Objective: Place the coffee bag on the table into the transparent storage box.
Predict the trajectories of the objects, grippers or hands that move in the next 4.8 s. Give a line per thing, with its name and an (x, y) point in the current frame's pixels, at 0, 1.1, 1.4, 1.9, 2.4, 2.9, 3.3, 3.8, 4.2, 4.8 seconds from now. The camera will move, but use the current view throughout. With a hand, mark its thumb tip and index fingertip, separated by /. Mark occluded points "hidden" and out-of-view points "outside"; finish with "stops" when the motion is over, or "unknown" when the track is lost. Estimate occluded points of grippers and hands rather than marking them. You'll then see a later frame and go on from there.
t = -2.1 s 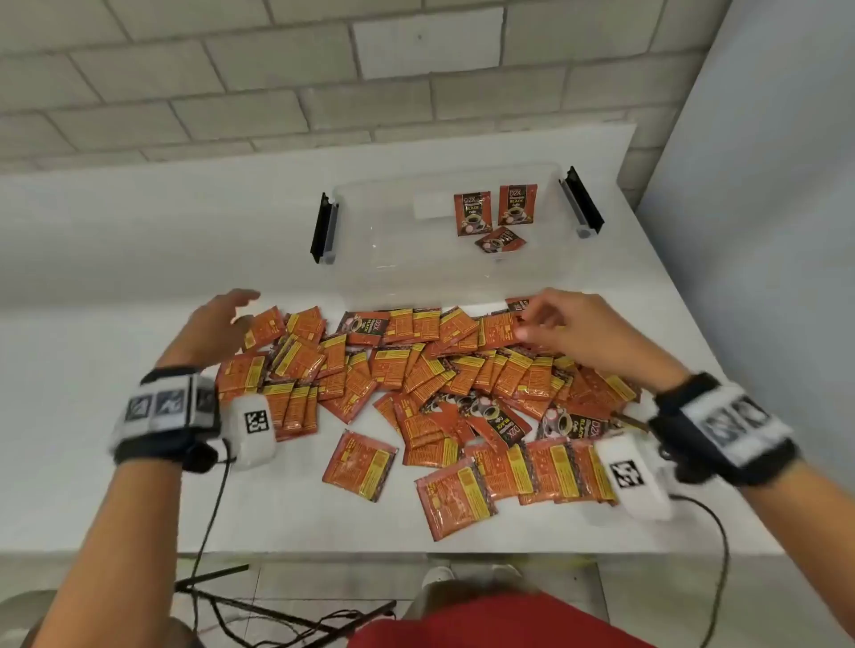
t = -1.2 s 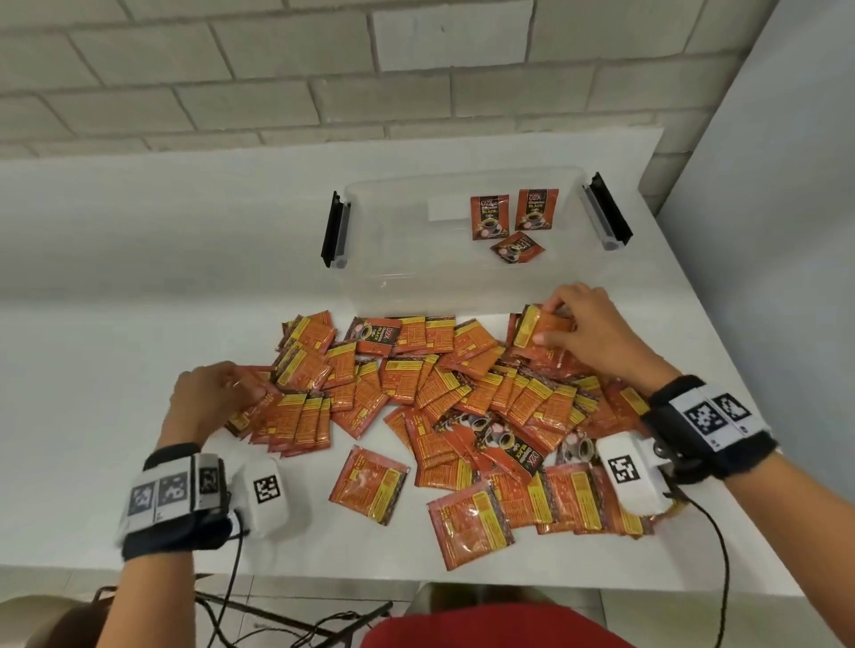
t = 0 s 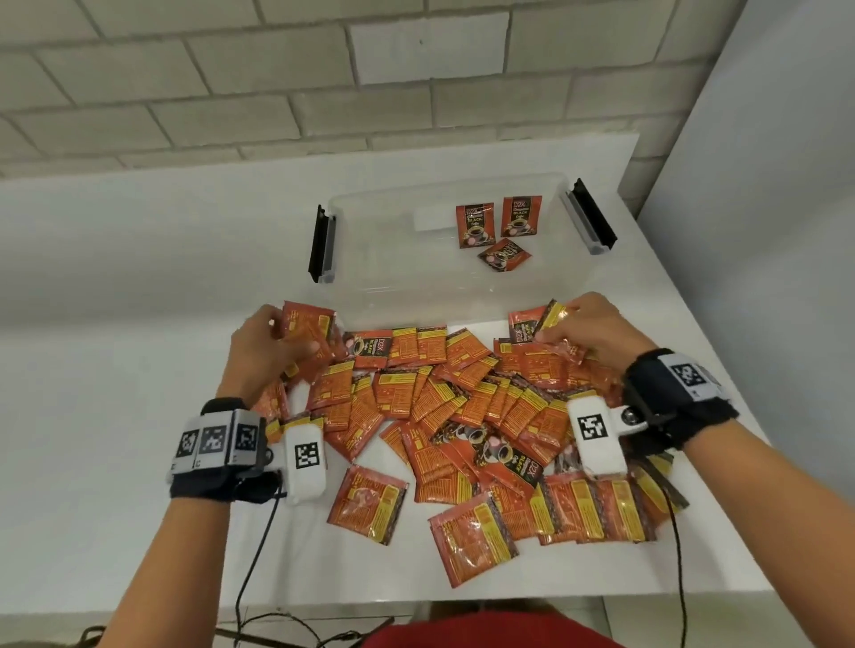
bunch of orange coffee sachets: (307, 334) (478, 353) (482, 357) (454, 237) (438, 262) stops
bunch of orange coffee sachets: (550, 325) (555, 336) (525, 345) (539, 238) (486, 242) (480, 264) stops
bunch of orange coffee sachets: hidden hidden hidden hidden hidden hidden hidden (426, 325) (350, 343) (318, 331)
bunch of orange coffee sachets: hidden hidden hidden hidden hidden hidden (468, 342) (549, 325) (573, 348) (610, 290)
left hand: (318, 344)/(296, 327) (480, 371)/(474, 330) (485, 372)/(479, 339) (456, 243)/(445, 212) (455, 258)/(417, 221) (449, 282)/(462, 265) (455, 355)/(445, 307) (427, 327)/(428, 337) (357, 350)/(329, 352) (325, 333)/(311, 331)
right hand: (531, 338)/(548, 329) (527, 351)/(552, 321) (510, 364)/(524, 329) (515, 239)/(531, 211) (463, 248)/(487, 220) (493, 278)/(502, 275) (466, 355)/(495, 337) (550, 317)/(551, 321) (560, 364)/(584, 350) (601, 292)/(597, 272)

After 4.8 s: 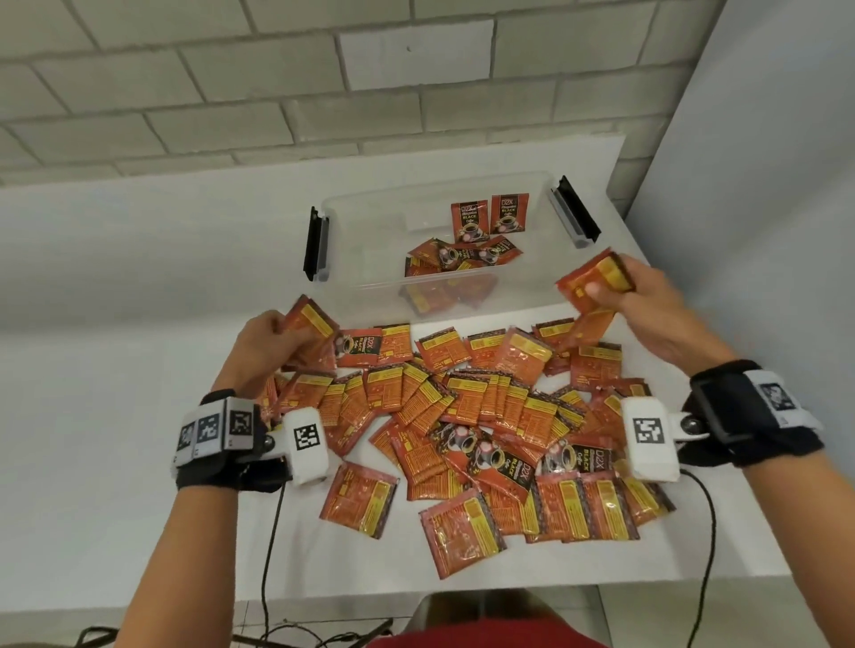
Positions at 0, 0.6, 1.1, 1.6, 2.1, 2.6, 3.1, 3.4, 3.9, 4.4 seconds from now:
bunch of orange coffee sachets: (310, 331) (266, 407) (247, 372) (288, 369) (272, 344) (423, 208) (429, 247) (433, 256) stops
bunch of orange coffee sachets: (594, 287) (623, 389) (633, 364) (590, 346) (613, 299) (493, 207) (480, 246) (497, 244) stops
bunch of orange coffee sachets: hidden hidden hidden hidden hidden hidden hidden hidden (519, 350) (498, 347)
left hand: (317, 332)/(304, 331) (285, 413)/(255, 414) (248, 372)/(233, 353) (292, 370)/(275, 361) (274, 344)/(266, 325) (422, 219)/(415, 206) (436, 259)/(415, 230) (424, 251)/(403, 213) (365, 361)/(342, 333) (374, 346)/(352, 340)
right hand: (585, 289)/(581, 270) (605, 406)/(654, 388) (615, 374)/(621, 370) (580, 361)/(587, 344) (611, 306)/(606, 287) (490, 213)/(488, 200) (476, 260)/(476, 214) (495, 234)/(487, 207) (507, 373)/(517, 324) (488, 362)/(489, 330)

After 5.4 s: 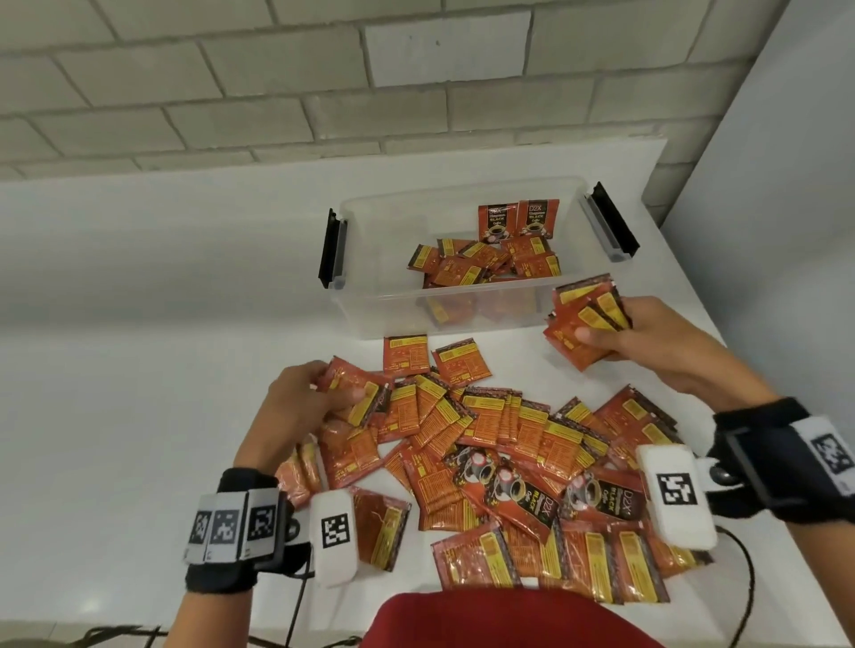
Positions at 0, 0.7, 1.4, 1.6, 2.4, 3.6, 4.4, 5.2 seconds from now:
bunch of orange coffee sachets: (350, 397) (301, 467) (359, 393) (373, 408) (419, 246) (458, 250) stops
bunch of orange coffee sachets: (586, 321) (496, 385) (653, 406) (645, 409) (597, 220) (520, 251) stops
bunch of orange coffee sachets: hidden hidden hidden hidden hidden (386, 381) (389, 392) (407, 383)
bunch of orange coffee sachets: hidden hidden hidden hidden hidden (461, 347) (507, 354) (508, 372)
left hand: (365, 386)/(353, 380) (316, 467)/(282, 458) (379, 398)/(364, 384) (398, 404)/(367, 399) (424, 235)/(413, 218) (426, 327)/(447, 320) (388, 391)/(396, 370) (407, 388)/(414, 368)
right hand: (570, 335)/(566, 324) (487, 406)/(493, 354) (645, 430)/(638, 391) (629, 431)/(633, 388) (584, 231)/(597, 177) (478, 324)/(474, 318) (500, 363)/(502, 330) (496, 392)/(508, 355)

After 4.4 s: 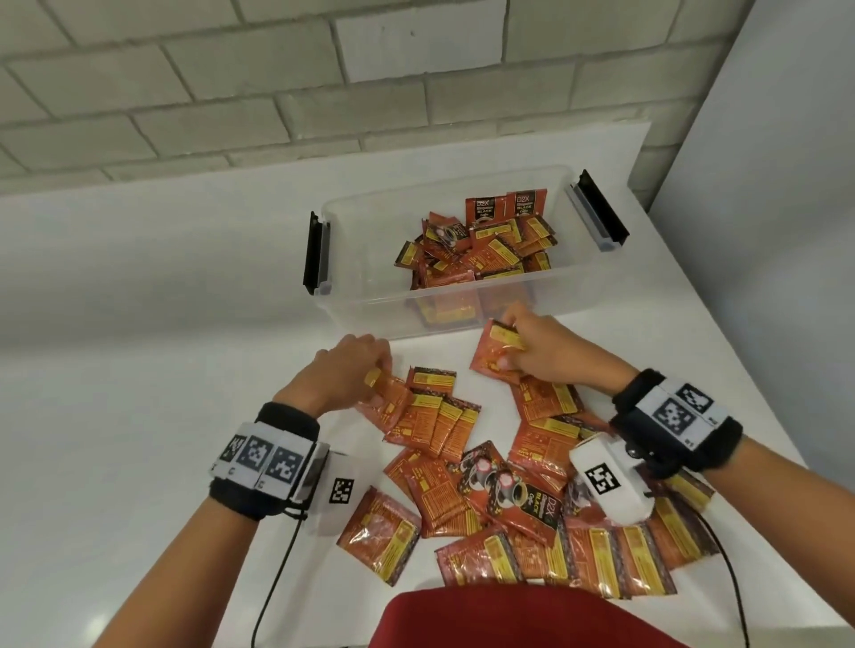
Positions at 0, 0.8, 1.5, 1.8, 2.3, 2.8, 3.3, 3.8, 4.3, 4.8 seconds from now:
bunch of orange coffee sachets: (383, 397) (401, 389) (431, 372) (425, 425) (446, 460) (440, 267) (463, 203) (460, 228) (460, 251) (460, 251)
bunch of orange coffee sachets: (501, 351) (503, 370) (494, 369) (563, 411) (547, 420) (571, 282) (521, 199) (512, 221) (518, 234) (518, 234)
bunch of red and black coffee sachets: hidden hidden hidden hidden hidden (517, 469) (517, 469) (517, 469) (515, 468) (511, 449)
bunch of red and black coffee sachets: hidden hidden hidden hidden hidden (577, 447) (577, 447) (577, 447) (574, 445) (647, 428)
left hand: (382, 396)/(390, 374) (401, 393)/(407, 372) (434, 392)/(434, 358) (431, 437)/(439, 426) (454, 469)/(454, 452) (442, 275)/(450, 252) (469, 216)/(465, 202) (466, 246)/(454, 214) (508, 438)/(496, 392) (517, 464)/(494, 437)
right hand: (495, 361)/(494, 327) (492, 391)/(502, 353) (484, 390)/(485, 355) (549, 432)/(549, 418) (540, 441)/(535, 402) (560, 303)/(554, 268) (505, 224)/(510, 189) (521, 243)/(525, 208) (568, 452)/(550, 388) (618, 454)/(641, 433)

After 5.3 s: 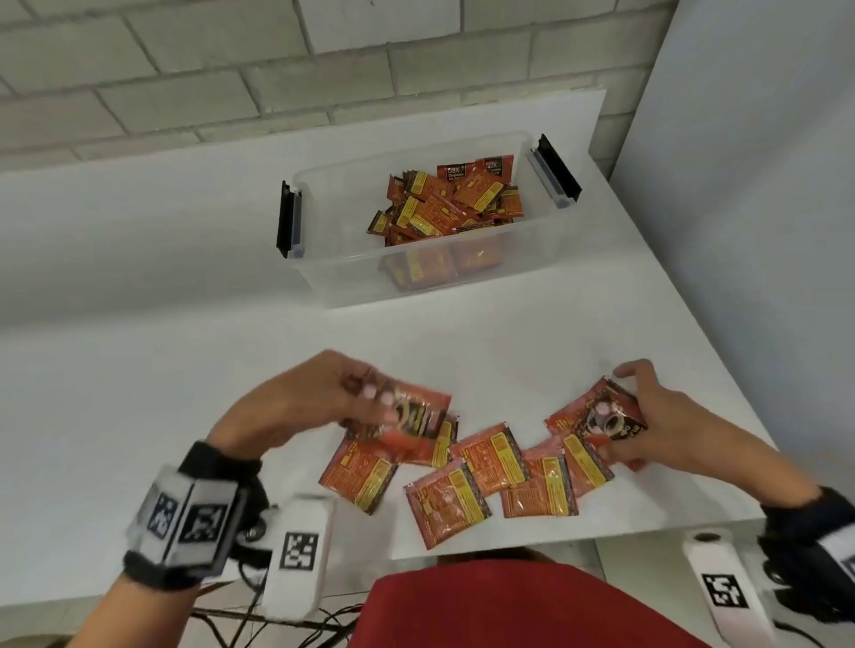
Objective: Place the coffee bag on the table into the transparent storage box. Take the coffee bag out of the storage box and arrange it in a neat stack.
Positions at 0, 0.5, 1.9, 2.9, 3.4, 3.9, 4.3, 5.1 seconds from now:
bunch of red and black coffee sachets: (405, 414) (371, 457) (428, 164) (424, 198) stops
bunch of red and black coffee sachets: (601, 420) (635, 340) (524, 147) (473, 181) (473, 181) (473, 181) hidden hidden
small bunch of orange coffee sachets: (490, 481) (490, 481) (490, 481) (490, 481) (488, 482) (501, 373) (483, 190) (469, 189)
left hand: (399, 417)/(401, 405) (371, 455)/(363, 436) (429, 148)/(420, 139) (456, 257)/(469, 221) (460, 494)/(509, 428) (482, 370)/(468, 346) (379, 197)/(369, 202) (324, 225)/(304, 219)
right hand: (597, 460)/(607, 382) (614, 360)/(626, 327) (501, 181)/(504, 143) (509, 286)/(506, 268) (528, 490)/(534, 439) (517, 380)/(520, 367) (488, 188)/(506, 156) (462, 175)/(486, 165)

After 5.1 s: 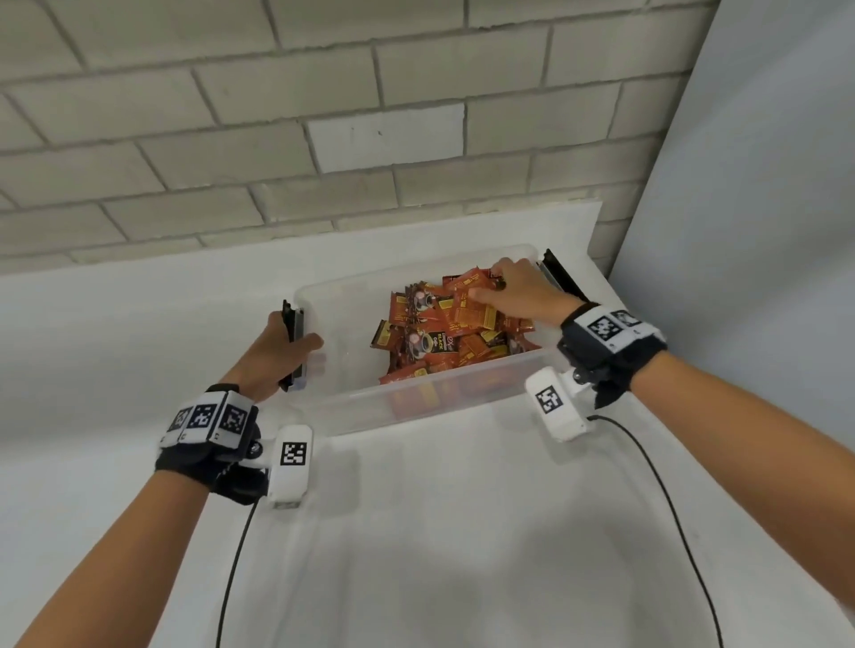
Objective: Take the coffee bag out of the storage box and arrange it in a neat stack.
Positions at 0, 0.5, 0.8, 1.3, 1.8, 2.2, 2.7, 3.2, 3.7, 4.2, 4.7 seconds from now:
transparent storage box with black latches: (430, 338) (489, 420) (516, 452) (523, 461) (523, 461) (521, 463) (521, 462) (523, 460) (527, 462) (528, 461) (520, 464)
small bunch of orange coffee sachets: (474, 301) (548, 398) (503, 468) hidden hidden hidden hidden hidden hidden hidden hidden
left hand: (325, 340)/(304, 330) (367, 412)/(341, 386) (373, 446)/(347, 416) (378, 460)/(350, 419) (380, 459)/(352, 423) (380, 456)/(352, 424) stops
right hand: (469, 293)/(492, 278) (532, 362)/(543, 376) (518, 414)/(507, 408) (503, 381)/(500, 399) (479, 379)/(492, 399) (561, 394)/(571, 421) (513, 448)/(517, 472) (486, 379)/(483, 410) (480, 420)/(476, 440) (472, 432)/(458, 458) (434, 351)/(441, 411)

